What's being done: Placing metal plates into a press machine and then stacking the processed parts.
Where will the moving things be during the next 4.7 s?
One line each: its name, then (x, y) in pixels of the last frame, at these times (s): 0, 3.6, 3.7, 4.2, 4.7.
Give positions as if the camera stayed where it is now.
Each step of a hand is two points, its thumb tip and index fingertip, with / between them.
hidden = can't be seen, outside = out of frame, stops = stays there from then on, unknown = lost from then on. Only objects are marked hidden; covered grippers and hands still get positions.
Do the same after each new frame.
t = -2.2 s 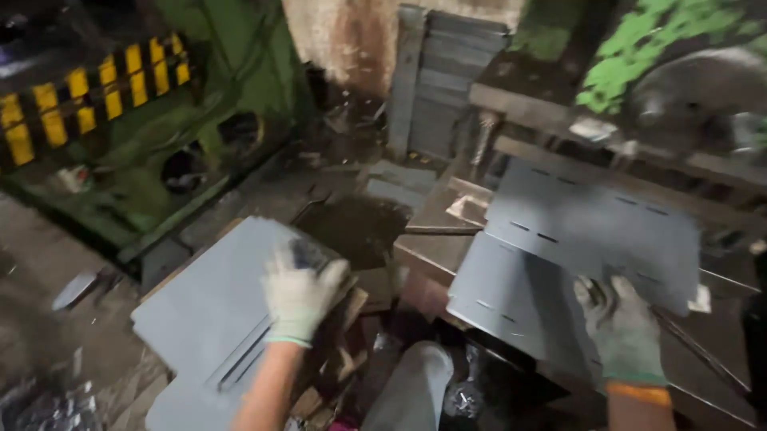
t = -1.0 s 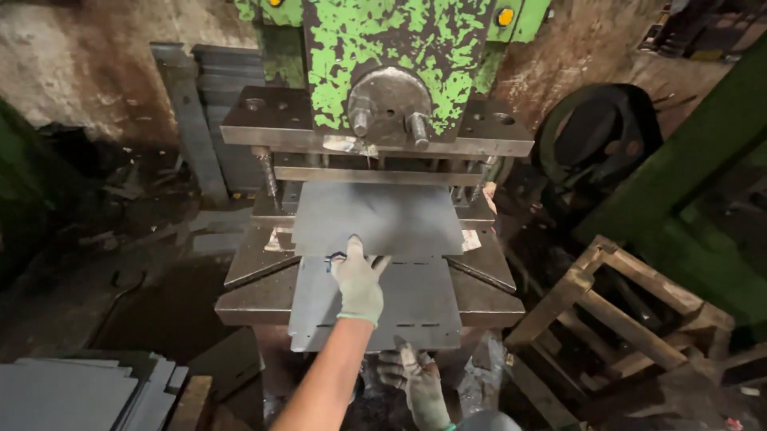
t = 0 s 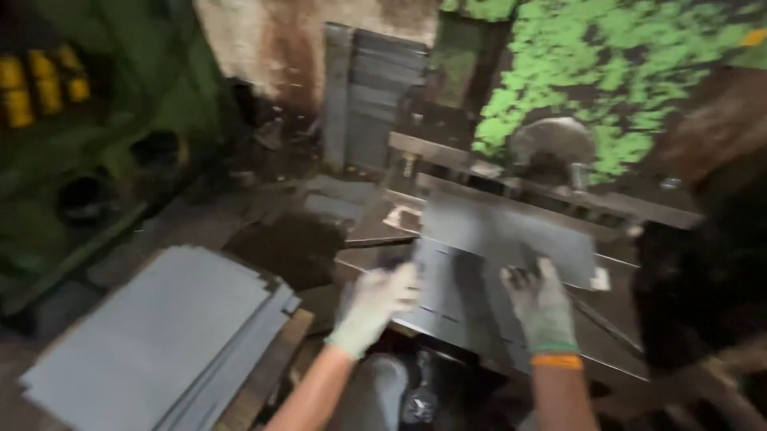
gray metal plate: (506, 233) (506, 232) (506, 232) (496, 310) (486, 310)
gray metal plate: (146, 335) (469, 366) (473, 348) (457, 257) (509, 231)
left hand: (405, 272)/(415, 278) (499, 271)/(490, 275) (460, 310)/(438, 303) (419, 272)/(419, 270) (495, 248)/(488, 252)
right hand: (545, 256)/(533, 255) outside/(503, 417) (535, 377)/(512, 362) (510, 331)/(500, 318) (497, 365)/(486, 358)

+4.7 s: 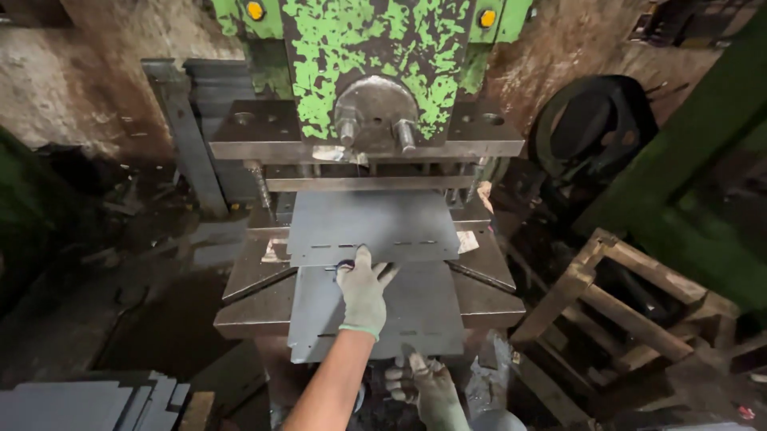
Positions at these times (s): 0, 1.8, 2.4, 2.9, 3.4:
gray metal plate: (373, 227) (416, 306) (390, 303) stops
gray metal plate: (62, 408) hidden (392, 231) (375, 237) (379, 232)
right hand: (413, 358)/(403, 355) (416, 361)/(410, 356) (426, 357)/(410, 346) (429, 329)/(404, 332) (417, 240)/(402, 244)

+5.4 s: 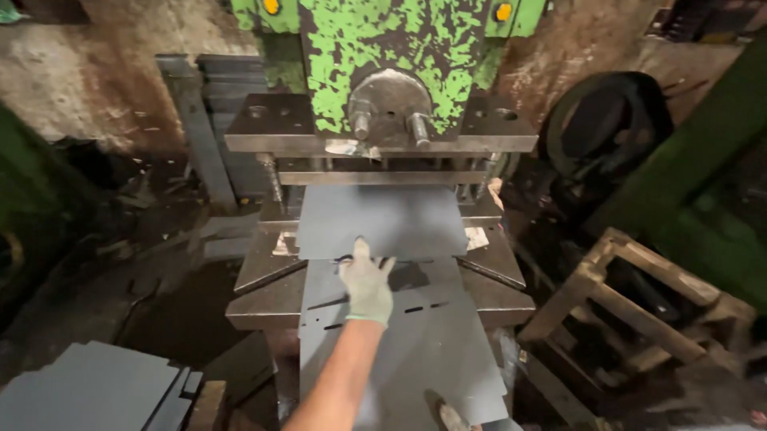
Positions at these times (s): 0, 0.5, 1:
left hand: (356, 242)/(356, 250) (366, 242)/(366, 251) (378, 305)/(374, 313)

